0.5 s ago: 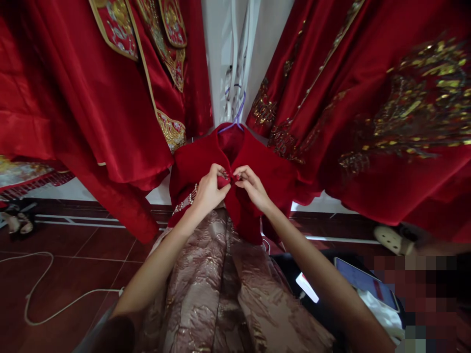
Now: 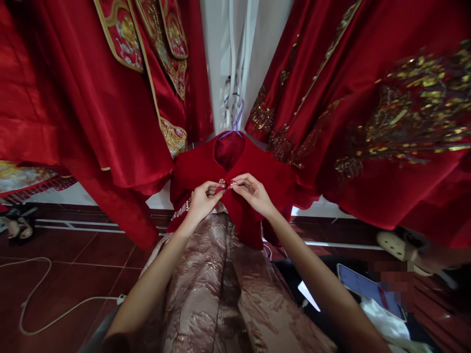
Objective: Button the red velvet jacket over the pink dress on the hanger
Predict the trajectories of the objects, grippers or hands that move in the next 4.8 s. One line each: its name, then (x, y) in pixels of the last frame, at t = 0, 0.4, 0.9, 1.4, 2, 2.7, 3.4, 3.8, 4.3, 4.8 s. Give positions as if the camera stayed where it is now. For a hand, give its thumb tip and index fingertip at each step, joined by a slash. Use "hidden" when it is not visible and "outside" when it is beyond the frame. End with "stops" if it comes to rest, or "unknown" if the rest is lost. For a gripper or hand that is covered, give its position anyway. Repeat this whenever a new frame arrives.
left hand: (225, 191)/(223, 187) (223, 194)/(226, 189) (226, 190)/(227, 187) (229, 189)/(231, 189) (231, 211)/(232, 195) (201, 216)/(207, 207) (230, 224)/(229, 201) unknown
right hand: (235, 187)/(234, 182) (231, 186)/(230, 181) (230, 188)/(230, 177) (232, 188)/(229, 177) (229, 213)/(237, 198) (262, 198)/(258, 199) (260, 205)/(267, 185) (243, 213)/(242, 194) (229, 222)/(228, 209) (216, 205)/(212, 199)

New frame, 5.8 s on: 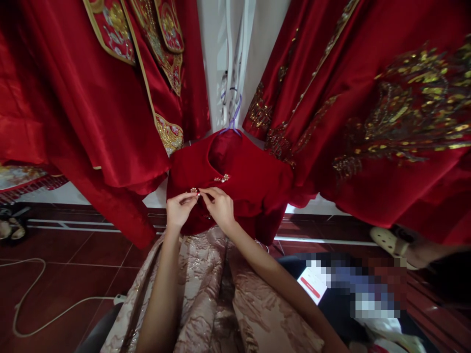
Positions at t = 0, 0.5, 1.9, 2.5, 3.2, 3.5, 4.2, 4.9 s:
left hand: (199, 198)/(197, 195) (209, 217)/(207, 206) (208, 228)/(207, 221) (209, 228)/(207, 222) (205, 227)/(207, 222) (205, 228)/(202, 222) (207, 227)/(207, 224) (205, 227)/(204, 225)
right hand: (204, 194)/(199, 190) (228, 220)/(219, 212) (218, 224)/(218, 221) (213, 222)/(211, 221) (213, 224)/(210, 223) (229, 220)/(228, 218) (218, 223)/(218, 217) (214, 226)/(213, 224)

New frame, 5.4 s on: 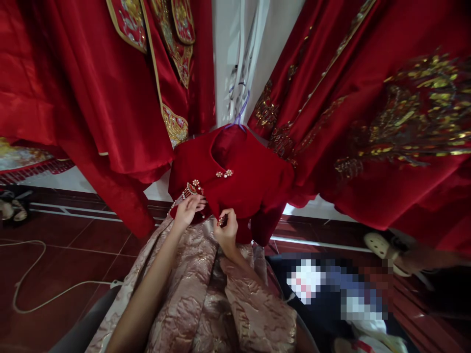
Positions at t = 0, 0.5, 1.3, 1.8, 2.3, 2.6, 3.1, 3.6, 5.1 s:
left hand: (203, 199)/(203, 200) (201, 191)/(198, 188) (207, 185)/(208, 192) (227, 180)/(228, 178) (228, 179)/(227, 176) (229, 178)/(230, 176) (231, 181)/(229, 180) (229, 181)/(227, 177) (224, 176)/(224, 173)
right hand: (218, 220)/(220, 219) (216, 222)/(219, 223) (219, 223)/(220, 228) (220, 225)/(224, 231) (198, 234)/(198, 227) (199, 233)/(197, 229) (200, 232)/(198, 230) (202, 232)/(198, 231) (232, 176)/(226, 166)

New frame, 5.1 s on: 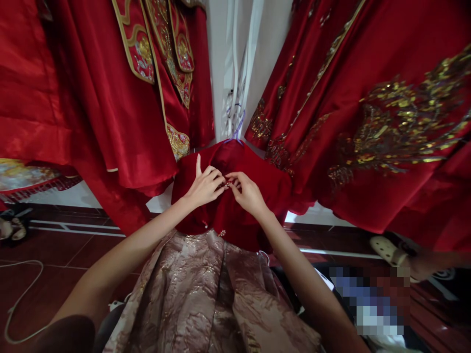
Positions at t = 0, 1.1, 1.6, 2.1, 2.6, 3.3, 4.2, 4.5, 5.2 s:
red velvet jacket: (232, 194) (235, 184) (240, 167) (208, 197) (180, 224) (178, 207) stops
pink brocade dress: (213, 294) (213, 294) (213, 294) (213, 294) (217, 270) (216, 265) (213, 279) (209, 280) (213, 277)
left hand: (226, 187)/(225, 184) (197, 168)/(198, 154) (182, 156)/(182, 151) unknown
right hand: (233, 187)/(227, 177) (219, 182)/(246, 174) (273, 167)/(281, 165) unknown

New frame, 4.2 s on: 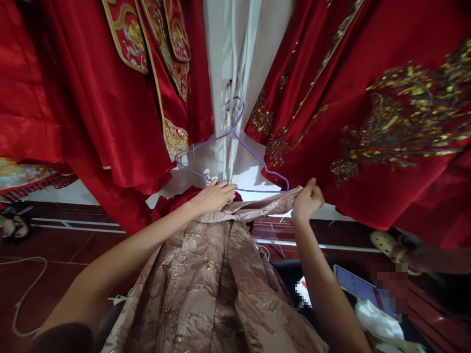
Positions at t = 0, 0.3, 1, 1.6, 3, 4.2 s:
red velvet jacket: (177, 204) (177, 204) (177, 204) (177, 204) (175, 210) (175, 192)
pink brocade dress: (213, 277) (210, 277) (213, 276) (214, 269) (216, 265) (219, 267)
left hand: (233, 199)/(235, 197) (228, 198)/(233, 197) (253, 197)/(253, 197) (180, 173)/(181, 174) (199, 183)/(199, 181) (172, 154)/(177, 158)
right hand: (316, 181)/(306, 195) (312, 180)/(304, 193) (282, 144)/(283, 159) (274, 147)/(277, 156) (270, 149)/(274, 159) (271, 147)/(273, 160)

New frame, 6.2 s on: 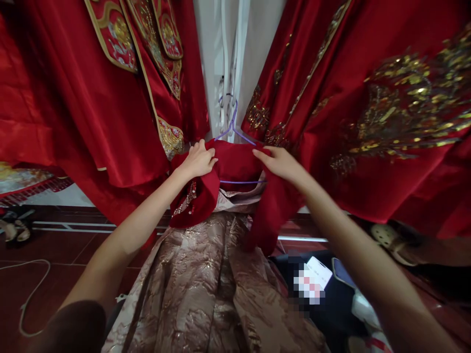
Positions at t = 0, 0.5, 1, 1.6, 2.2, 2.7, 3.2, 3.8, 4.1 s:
red velvet jacket: (234, 170) (229, 182) (229, 187) stops
left hand: (216, 160)/(211, 159) (209, 172)/(204, 178) (213, 180)/(213, 178) (222, 190)/(220, 193) (219, 188)/(217, 181) (219, 183)/(221, 183) stops
right hand: (247, 154)/(253, 163) (233, 183)/(239, 176) (236, 180)/(237, 178) (231, 175)/(231, 174) (223, 181)/(222, 175) (222, 177)/(221, 170) stops

